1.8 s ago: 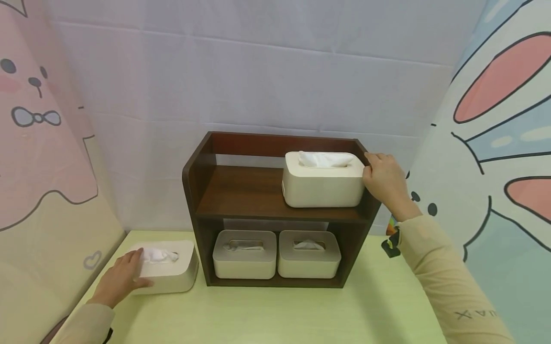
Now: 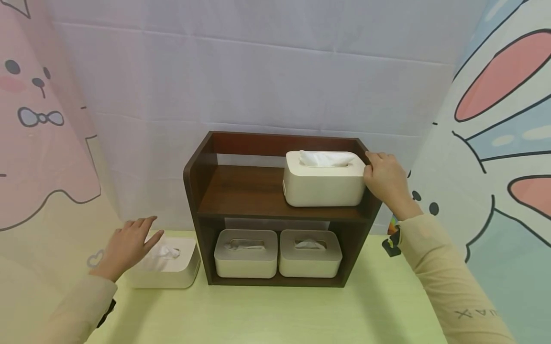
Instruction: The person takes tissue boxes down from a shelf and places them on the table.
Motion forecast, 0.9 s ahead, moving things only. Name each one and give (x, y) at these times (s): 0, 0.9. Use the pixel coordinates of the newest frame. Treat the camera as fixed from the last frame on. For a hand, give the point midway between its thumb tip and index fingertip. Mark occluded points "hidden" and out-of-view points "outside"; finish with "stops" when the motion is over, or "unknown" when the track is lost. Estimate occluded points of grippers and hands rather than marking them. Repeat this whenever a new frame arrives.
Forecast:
left hand: (157, 226) (169, 176)

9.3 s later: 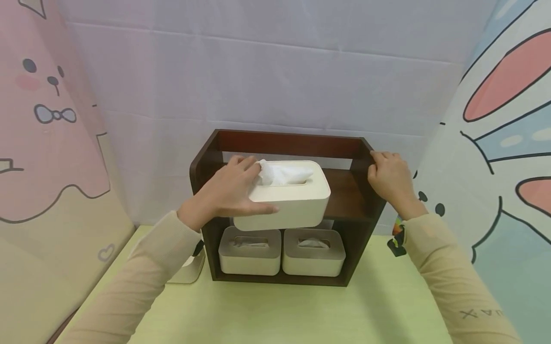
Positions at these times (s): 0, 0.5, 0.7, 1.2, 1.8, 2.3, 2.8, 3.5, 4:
cream tissue box: (281, 195) (271, 210) (264, 216) (250, 234) (231, 265) (214, 289) (195, 301) (174, 306) (166, 306)
left hand: (267, 193) (255, 212) (248, 218) (231, 238) (219, 274) (206, 290) (189, 302) (164, 311) (153, 310)

